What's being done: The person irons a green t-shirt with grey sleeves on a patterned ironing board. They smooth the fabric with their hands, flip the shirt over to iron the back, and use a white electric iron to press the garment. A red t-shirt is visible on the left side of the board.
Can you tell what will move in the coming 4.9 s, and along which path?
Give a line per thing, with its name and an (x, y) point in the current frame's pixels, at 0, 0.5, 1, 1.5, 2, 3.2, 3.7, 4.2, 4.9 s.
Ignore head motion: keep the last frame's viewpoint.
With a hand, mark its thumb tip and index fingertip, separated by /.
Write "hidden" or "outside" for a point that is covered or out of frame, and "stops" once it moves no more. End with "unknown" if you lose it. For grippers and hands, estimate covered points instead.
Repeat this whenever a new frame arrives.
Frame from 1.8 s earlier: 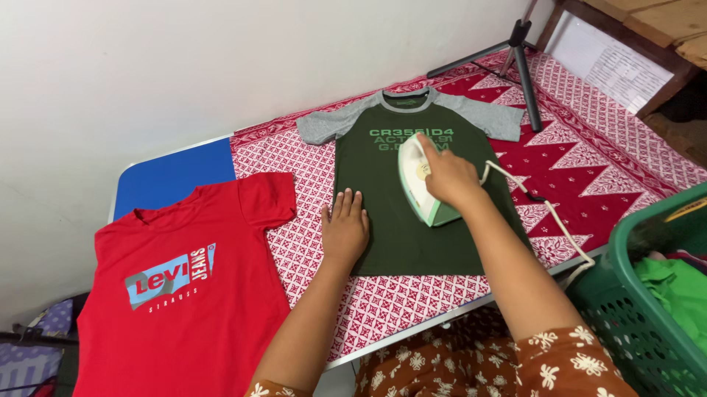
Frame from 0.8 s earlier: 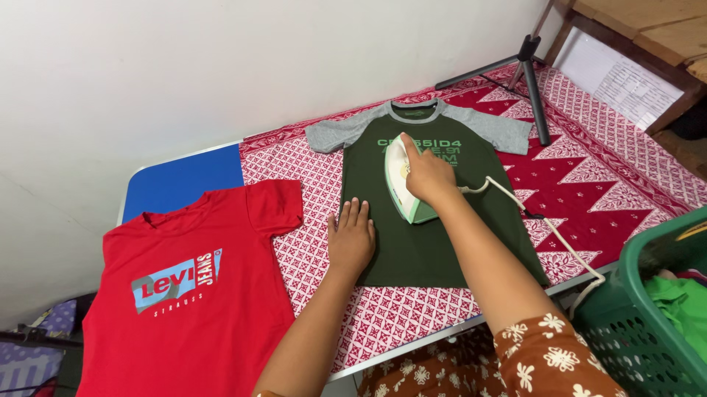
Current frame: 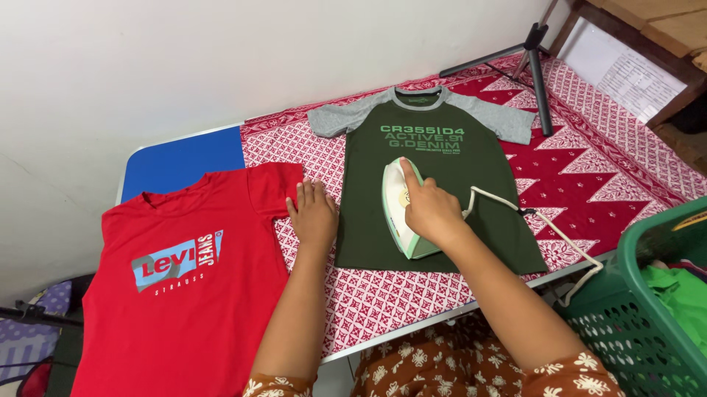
white and mint green electric iron: (408, 210) (394, 170) (390, 175) (384, 207) (385, 180) (387, 153) (383, 184) (380, 197) (386, 156)
right hand: (415, 207)/(407, 158) (399, 163)/(393, 122) (392, 168)/(388, 127) (387, 201)/(385, 156) (388, 173)/(388, 131) (390, 150)/(390, 106) (384, 178)/(386, 135) (383, 190)/(384, 146) (387, 152)/(388, 109)

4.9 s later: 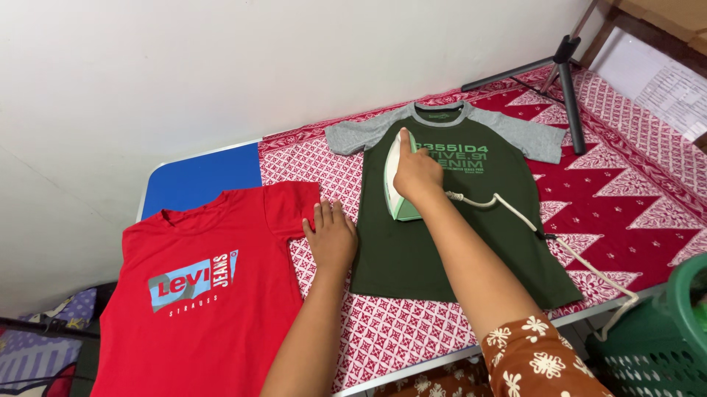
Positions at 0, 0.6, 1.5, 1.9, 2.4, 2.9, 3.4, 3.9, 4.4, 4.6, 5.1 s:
white and mint green electric iron: (405, 176) (403, 219) (403, 181) (404, 159) (402, 151) (396, 139) (385, 132) (382, 129) (376, 128) (374, 125) (393, 128)
left hand: (345, 218)/(334, 201) (345, 219)/(334, 202) (346, 216)/(333, 200) (348, 215)/(336, 199) (341, 167)/(342, 152) (344, 153)/(347, 146) (347, 159)/(347, 148) (338, 155)/(321, 149) stops
right hand: (406, 172)/(408, 127) (408, 213)/(408, 166) (405, 175)/(403, 131) (406, 153)/(403, 114) (404, 144)/(399, 107) (404, 135)/(390, 100) (396, 129)/(372, 98) (398, 126)/(365, 98) (390, 120)/(360, 99) (390, 118)/(358, 93) (407, 122)/(385, 90)

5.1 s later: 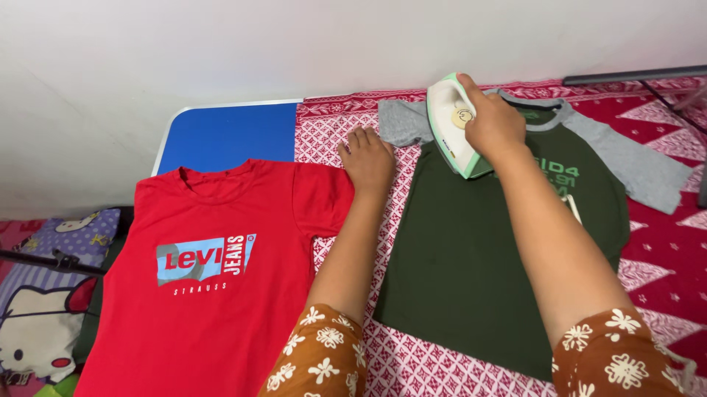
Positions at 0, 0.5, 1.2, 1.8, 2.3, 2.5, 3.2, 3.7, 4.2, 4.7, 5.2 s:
white and mint green electric iron: (458, 126) (473, 160) (448, 237) (492, 257) (601, 273) (608, 269) outside outside outside outside outside
left hand: (380, 139)/(365, 128) (399, 152)/(389, 138) (399, 232)/(393, 216) (436, 260)/(434, 234) (498, 274)/(501, 249) (524, 280)/(529, 255) (539, 284)/(544, 259) (539, 284)/(545, 262) (542, 285)/(547, 262) (537, 285)/(542, 262) (532, 284)/(539, 261)
right hand: (478, 122)/(461, 75) (481, 163)/(488, 107) (450, 246)/(464, 190) (509, 270)/(528, 216) (639, 291)/(675, 244) (654, 281)/(692, 235) outside outside outside (703, 257)/outside (610, 227)/(645, 215)

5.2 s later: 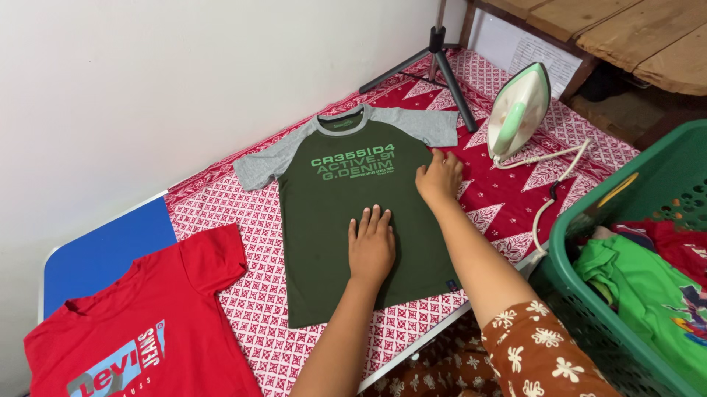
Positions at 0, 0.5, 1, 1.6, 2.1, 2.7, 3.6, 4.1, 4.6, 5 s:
green t-shirt with grey sleeves: (360, 207) (360, 208) (358, 230) (354, 252) (355, 251) (366, 255) (387, 316) (374, 300) (376, 312) (356, 244)
left hand: (388, 229)/(385, 211) (389, 230)/(386, 213) (350, 208)/(346, 190) (325, 209)/(324, 191) (321, 174)/(331, 171) (320, 162)/(307, 159) (212, 158)/(221, 148) (226, 183)/(229, 179) (179, 223)/(192, 207) (158, 147)/(168, 138)
right hand: (423, 168)/(436, 150) (417, 169)/(411, 156) (369, 194)/(363, 182) (349, 258)/(347, 250) (385, 193)/(363, 145) (382, 174)/(389, 174) (431, 159)/(426, 118) (407, 172)/(424, 144) (454, 141)/(436, 128) (404, 56)/(400, 47)

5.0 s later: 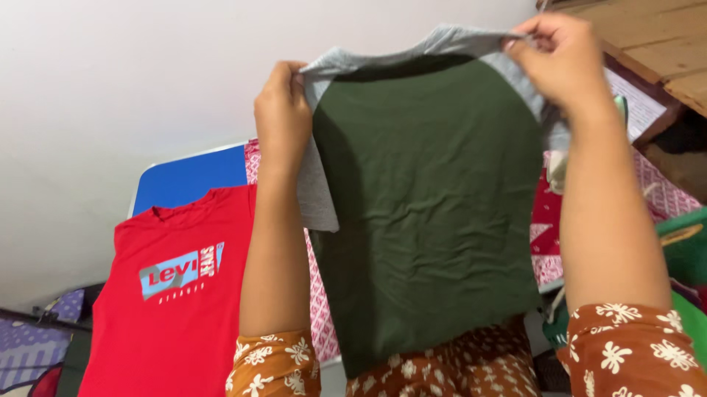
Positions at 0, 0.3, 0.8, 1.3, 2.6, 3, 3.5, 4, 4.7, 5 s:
green t-shirt with grey sleeves: (425, 193) (423, 210) (413, 223) (414, 218) (410, 218) (411, 217) (409, 213) (408, 208) (406, 211) (410, 216)
left hand: (297, 75)/(304, 71) (320, 98)/(324, 95) (341, 136)/(346, 134) (335, 144)/(332, 136) (305, 146)/(299, 149) (291, 148)/(291, 140) (348, 130)/(345, 131) (350, 124)/(347, 126) (349, 153)/(336, 141) (324, 167)/(312, 170)
right hand: (509, 49)/(508, 41) (465, 78)/(471, 73) (454, 132)/(438, 129) (455, 135)/(452, 121) (495, 110)/(503, 106) (482, 125)/(491, 108) (427, 121)/(428, 113) (425, 115)/(427, 112) (435, 152)/(444, 133) (467, 157)/(483, 156)

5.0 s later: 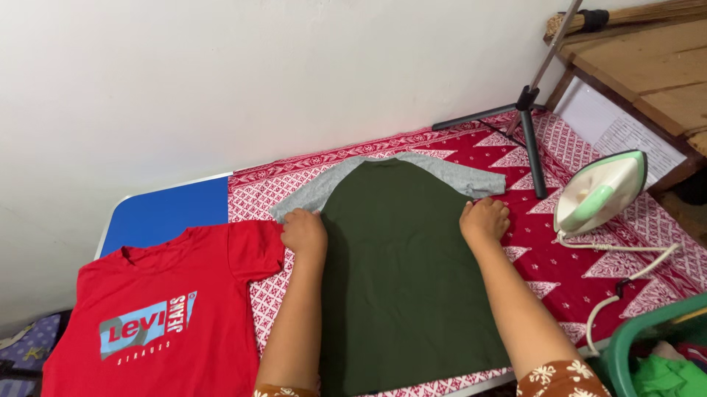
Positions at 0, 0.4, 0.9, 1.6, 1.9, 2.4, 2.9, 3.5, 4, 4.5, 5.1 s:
left hand: (313, 211)/(300, 214) (315, 211)/(303, 216) (305, 212)/(308, 205) (323, 261)/(323, 255) (324, 283)/(325, 279) (335, 327)/(337, 311) (329, 346)/(331, 330) (398, 323)/(390, 298) (420, 335)/(406, 301) (421, 337)/(400, 300) (417, 336)/(401, 301)
right hand: (469, 202)/(486, 201) (465, 195)/(469, 202) (467, 199)/(466, 188) (475, 252)/(495, 226) (502, 273)/(518, 251) (516, 309)/(534, 287) (527, 319)/(545, 300) (458, 316)/(460, 284) (428, 328)/(432, 295) stops

